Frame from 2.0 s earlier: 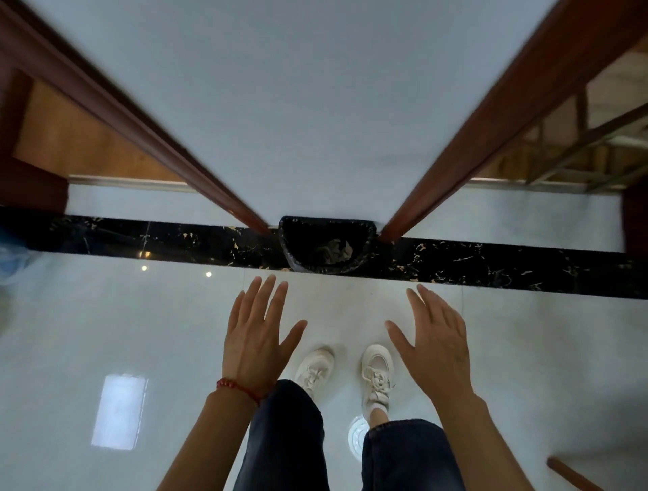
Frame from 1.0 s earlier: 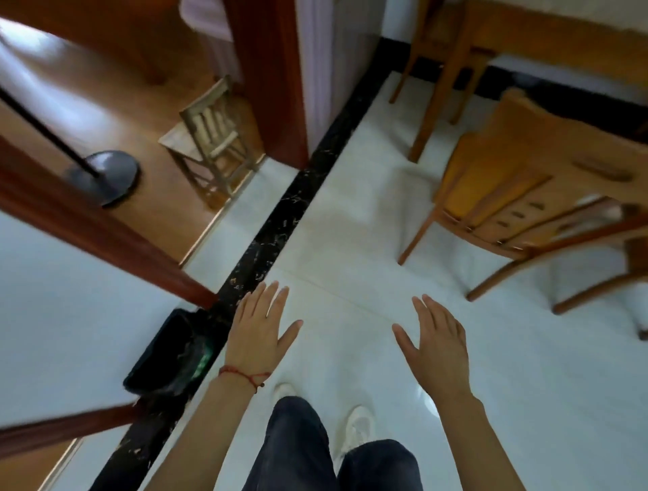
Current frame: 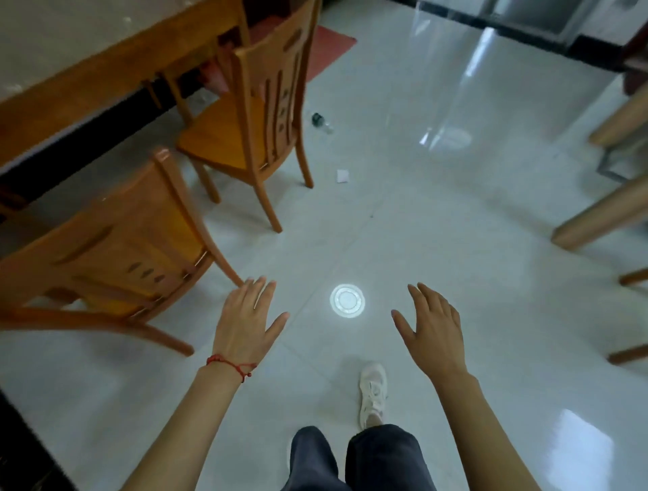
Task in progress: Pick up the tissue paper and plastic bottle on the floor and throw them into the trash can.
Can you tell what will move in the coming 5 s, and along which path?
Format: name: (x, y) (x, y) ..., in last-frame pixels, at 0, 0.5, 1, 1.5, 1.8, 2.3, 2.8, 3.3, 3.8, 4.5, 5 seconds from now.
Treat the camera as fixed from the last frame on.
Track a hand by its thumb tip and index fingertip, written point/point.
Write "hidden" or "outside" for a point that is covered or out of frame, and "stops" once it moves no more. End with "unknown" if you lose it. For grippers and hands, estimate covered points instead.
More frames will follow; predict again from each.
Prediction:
folded white tissue paper: (342, 176) (342, 176) (342, 176) (342, 176) (342, 176) (342, 176) (342, 176) (342, 176) (339, 177) (340, 153) (350, 88)
left hand: (294, 301)/(270, 292) (397, 160)/(364, 171) (382, 114)/(368, 102) (385, 61)/(372, 54) (390, 32)/(371, 36) (359, 20)/(344, 47) (342, 63)/(335, 84) (336, 129)/(329, 145) (340, 165)/(333, 178) (342, 150)/(334, 161) (337, 89)/(329, 99)
right hand: (395, 311)/(412, 288) (468, 185)/(480, 170) (457, 108)/(465, 98) (447, 51)/(452, 45) (436, 25)/(437, 20) (384, 19)/(379, 16) (352, 60)/(345, 61) (342, 136)/(336, 136) (339, 174)/(332, 173) (342, 151)/(342, 150) (353, 86)/(354, 86)

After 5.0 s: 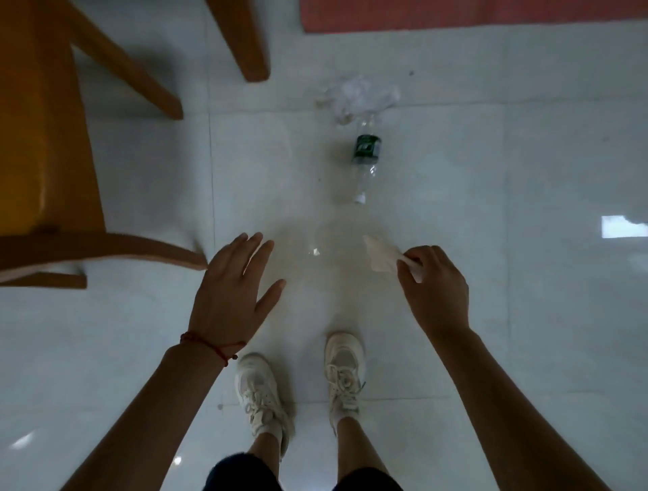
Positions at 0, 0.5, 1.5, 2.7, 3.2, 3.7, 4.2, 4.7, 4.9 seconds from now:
folded white tissue paper: (387, 257) (499, 144) (438, 154) outside outside hidden hidden hidden hidden
clear plastic bottle with green label: (367, 155) (367, 155) (366, 160) (368, 11) outside outside hidden hidden outside
left hand: (285, 269)/(265, 247) (376, 141)/(357, 126) (379, 152)/(369, 124) outside unknown
right hand: (401, 262)/(405, 261) (515, 153)/(519, 152) (447, 155)/(449, 155) outside outside unknown

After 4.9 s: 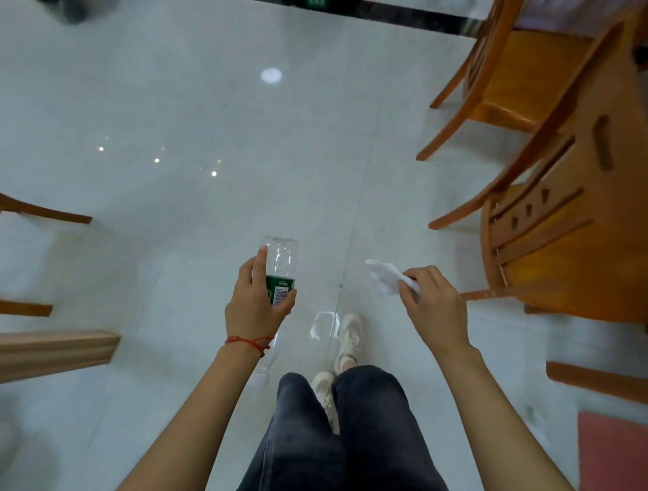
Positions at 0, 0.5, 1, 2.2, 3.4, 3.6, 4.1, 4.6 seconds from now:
folded white tissue paper: (387, 276) (369, 125) (338, 14) outside outside outside outside outside
clear plastic bottle with green label: (278, 294) (276, 155) (252, 26) outside outside outside outside outside
left hand: (295, 295)/(266, 251) (291, 149)/(261, 109) (265, 17)/outside outside outside outside outside outside
right hand: (402, 283)/(407, 280) (383, 123)/(387, 121) (349, 9)/(351, 7) outside outside outside outside outside

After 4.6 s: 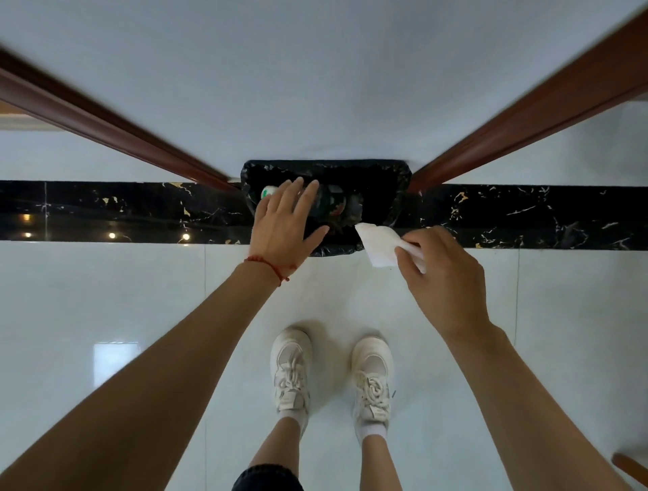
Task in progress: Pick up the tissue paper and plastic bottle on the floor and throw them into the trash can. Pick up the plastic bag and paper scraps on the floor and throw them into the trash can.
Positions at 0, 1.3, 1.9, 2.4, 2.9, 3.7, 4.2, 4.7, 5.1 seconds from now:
folded white tissue paper: (382, 245) (334, 239) (334, 239) (334, 239) hidden hidden hidden hidden hidden
left hand: (323, 226)/(310, 181) (217, 456)/(154, 345) unknown
right hand: (400, 250)/(408, 242) (485, 431)/(537, 329) unknown

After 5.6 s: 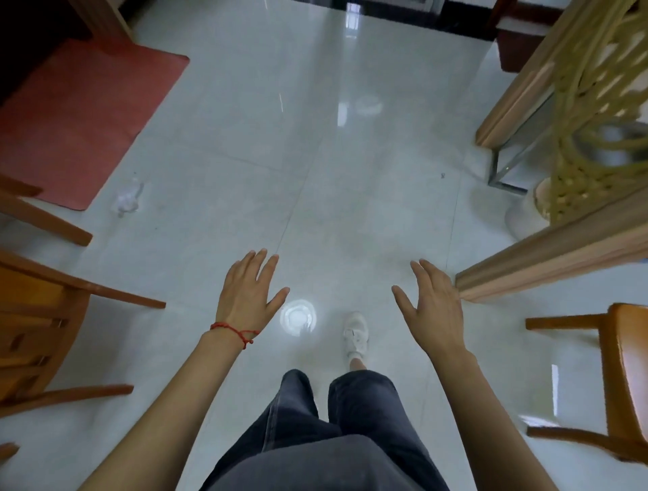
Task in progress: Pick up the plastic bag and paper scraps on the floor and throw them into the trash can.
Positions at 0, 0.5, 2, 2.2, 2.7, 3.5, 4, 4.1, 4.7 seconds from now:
crumpled clear plastic bag: (128, 197) (128, 197) (128, 197) (128, 197) (128, 197) (128, 197) (123, 199) (120, 197) (75, 129)
left hand: (284, 294)/(270, 265) (271, 166)/(251, 181) outside outside outside (101, 185)/(98, 195) (113, 193)/(111, 203) (112, 192)/(110, 202) (60, 148)/(57, 160)
right hand: (396, 286)/(414, 264) (368, 149)/(375, 131) (36, 38)/(33, 31) (6, 42)/(6, 36) (28, 84)/(29, 80) (130, 176)/(127, 171) (132, 185)/(133, 185) (129, 182)/(130, 184) (82, 126)/(85, 128)

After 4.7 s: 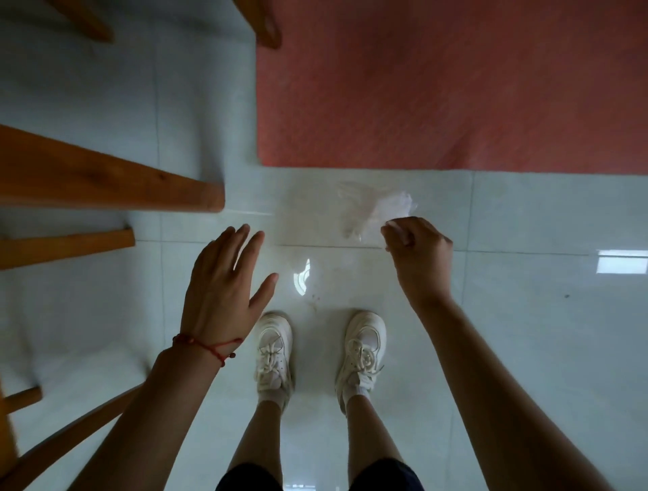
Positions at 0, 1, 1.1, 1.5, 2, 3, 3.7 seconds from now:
crumpled clear plastic bag: (375, 213) outside outside outside outside outside outside
left hand: (275, 271)/(255, 242) outside outside outside outside outside outside
right hand: (391, 228)/(388, 239) outside outside outside outside outside outside

